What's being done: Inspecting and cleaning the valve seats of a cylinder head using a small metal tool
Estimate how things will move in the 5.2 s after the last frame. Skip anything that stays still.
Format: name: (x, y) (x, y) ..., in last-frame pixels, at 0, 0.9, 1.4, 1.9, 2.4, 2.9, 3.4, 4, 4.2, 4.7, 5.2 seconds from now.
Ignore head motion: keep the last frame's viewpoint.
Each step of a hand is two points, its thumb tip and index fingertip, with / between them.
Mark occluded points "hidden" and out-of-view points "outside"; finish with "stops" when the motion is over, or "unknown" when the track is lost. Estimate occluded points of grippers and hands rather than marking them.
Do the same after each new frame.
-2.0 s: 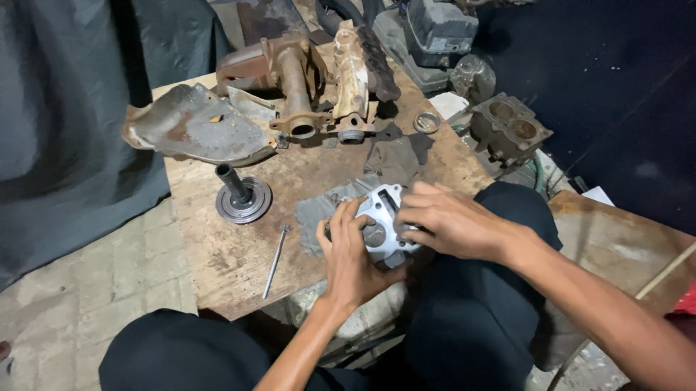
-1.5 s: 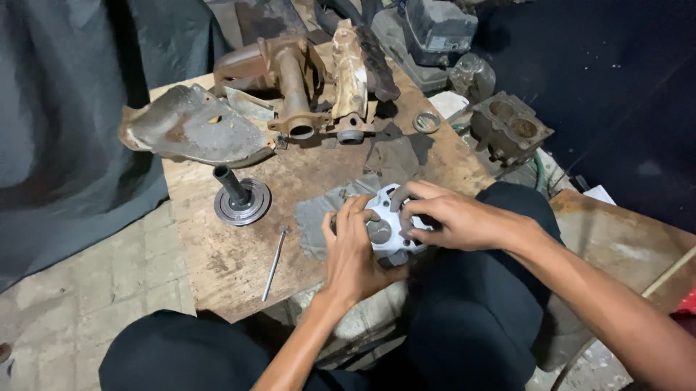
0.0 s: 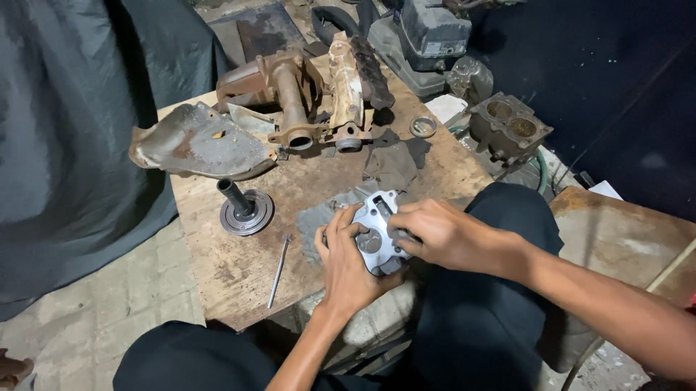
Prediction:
small dark scraping tool: (397, 235) (399, 230) (396, 229) (392, 221) (401, 236) (406, 229) (402, 227) (397, 221) (395, 220) (395, 212) (418, 232)
right hand: (402, 240)/(381, 225) (401, 238)/(383, 213) (398, 229)/(402, 237) (396, 225)/(391, 223) (401, 239)/(391, 229) (404, 229)/(400, 228) (406, 228)/(403, 227) (396, 226)/(392, 225) (392, 229)/(395, 222) (396, 214)/(398, 211) (421, 238)/(417, 227)

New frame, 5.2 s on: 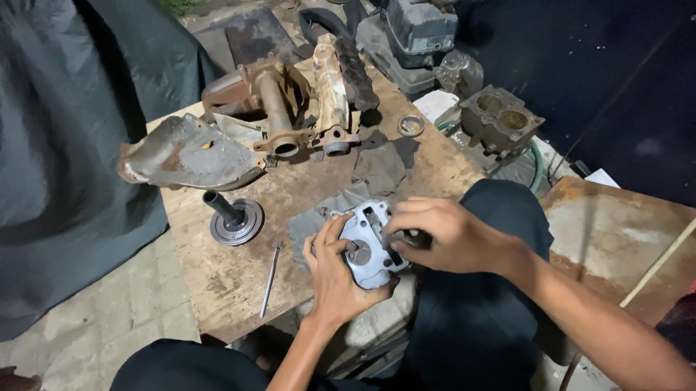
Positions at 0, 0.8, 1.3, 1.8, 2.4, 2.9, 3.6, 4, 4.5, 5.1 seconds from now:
small dark scraping tool: (393, 240) (385, 244) (377, 228) hidden hidden hidden (357, 215) (340, 215) (353, 212) (352, 201)
left hand: (394, 284)/(353, 239) (390, 283)/(352, 243) (393, 271)/(350, 241) (393, 272)/(350, 242) (392, 272)/(352, 246) (393, 273)/(353, 244) (388, 268)/(348, 241) (386, 267)/(341, 236) (387, 267)/(339, 232) (384, 267)/(332, 219)
right hand: (395, 246)/(391, 236) (393, 252)/(386, 235) (373, 236)/(375, 223) (364, 206)/(373, 204) (358, 205)/(362, 200) (356, 220)/(361, 205) (361, 217)/(364, 212) (345, 222)/(343, 213) (352, 220)/(353, 209) (351, 209)/(352, 189)

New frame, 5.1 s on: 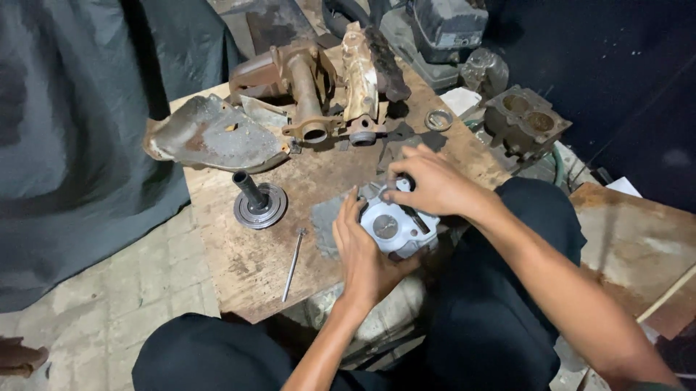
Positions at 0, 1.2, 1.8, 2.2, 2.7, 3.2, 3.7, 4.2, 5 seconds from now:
small dark scraping tool: (387, 189) (436, 230) (429, 227) (428, 234) (430, 224) (428, 235) (430, 223) (428, 233) (430, 230)
left hand: (417, 256)/(370, 204) (414, 270)/(371, 197) (416, 263)/(369, 198) (419, 265)/(368, 200) (416, 261)/(369, 201) (415, 263)/(369, 199) (413, 264)/(367, 202) (419, 264)/(368, 197) (411, 266)/(370, 197)
right hand: (387, 197)/(387, 178) (432, 240)/(437, 230) (425, 227)/(430, 224) (424, 231)/(434, 246) (427, 218)/(436, 233) (424, 231)/(430, 240) (426, 221)/(432, 225) (425, 231)/(431, 238) (422, 234)/(432, 231)

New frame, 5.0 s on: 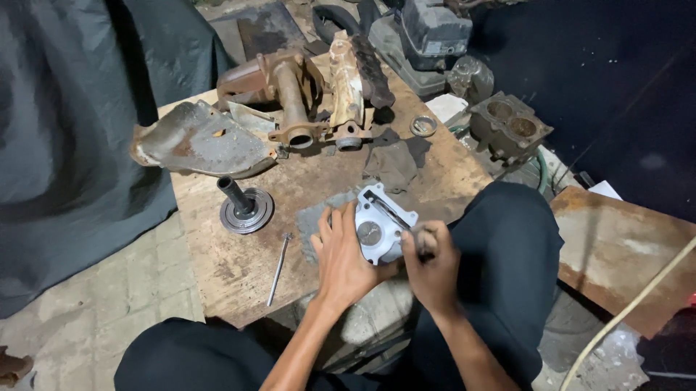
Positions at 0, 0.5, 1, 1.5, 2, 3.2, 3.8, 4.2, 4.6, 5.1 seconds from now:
small dark scraping tool: (412, 234) (431, 234) (420, 232) (410, 233) (405, 234) (407, 233) (409, 231) (408, 236) (410, 239) (414, 235)
right hand: (404, 237)/(414, 234) (428, 243)/(432, 227) (418, 240)/(423, 231) (408, 240)/(412, 230) (419, 243)/(407, 238) (409, 241)/(405, 238) (413, 238)/(411, 235) (417, 244)/(410, 243) (420, 245)/(420, 243) (418, 245)/(422, 244)

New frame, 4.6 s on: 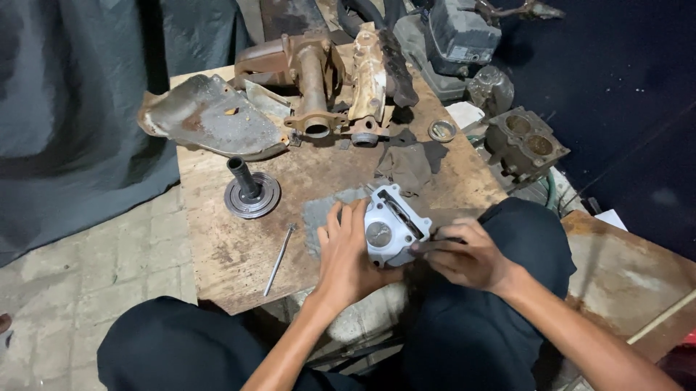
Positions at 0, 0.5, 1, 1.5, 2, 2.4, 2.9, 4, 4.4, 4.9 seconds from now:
silver cylinder head: (391, 226) (390, 226) (392, 225) (393, 225) (391, 225) (392, 225) (390, 227) (392, 224) (392, 225) (402, 243)
small dark scraping tool: (416, 249) (421, 245) (413, 246) (417, 244) (413, 245) (412, 246) (399, 248) (418, 237) (418, 236) (460, 203)
left hand: (404, 268)/(367, 197) (405, 270)/(368, 199) (403, 275)/(368, 200) (403, 276)/(369, 199) (403, 270)/(370, 198) (401, 274)/(370, 199) (405, 273)/(371, 199) (400, 274)/(371, 199) (399, 276)/(371, 199) (407, 294)/(380, 213)
right hand: (427, 256)/(427, 254) (424, 255)/(428, 255) (414, 253)/(418, 258) (421, 248)/(423, 253) (416, 250)/(416, 250) (419, 249)/(415, 249) (408, 250)/(399, 254) (422, 241)/(420, 241) (424, 240)/(418, 243) (474, 197)/(464, 193)

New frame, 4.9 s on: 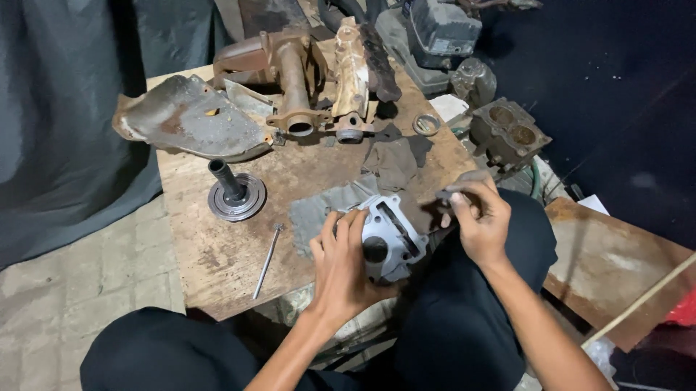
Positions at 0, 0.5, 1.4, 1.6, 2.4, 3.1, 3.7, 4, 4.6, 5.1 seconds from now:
silver cylinder head: (388, 238) (380, 231) (358, 207) (352, 205) (349, 204) (350, 204) (351, 207) (347, 209) (346, 209) (337, 200)
small dark scraping tool: (444, 195) (428, 219) (411, 199) (416, 214) (373, 211) (374, 207) (386, 193) (385, 194) (385, 197) (368, 220)
left hand: (396, 289)/(365, 210) (401, 276)/(356, 204) (378, 245)/(332, 183) (375, 240)/(327, 180) (368, 248)/(326, 184) (370, 240)/(328, 182) (349, 217)/(329, 182) (298, 193)/(299, 169) (320, 189)/(323, 182) (298, 180)/(305, 194)
right hand: (457, 189)/(447, 185) (427, 221)/(427, 220) (418, 206)/(414, 200) (423, 212)/(426, 195) (373, 221)/(375, 206) (373, 207)/(377, 210) (385, 198)/(383, 190) (384, 199)/(382, 190) (384, 202)/(382, 195) (370, 223)/(369, 214)

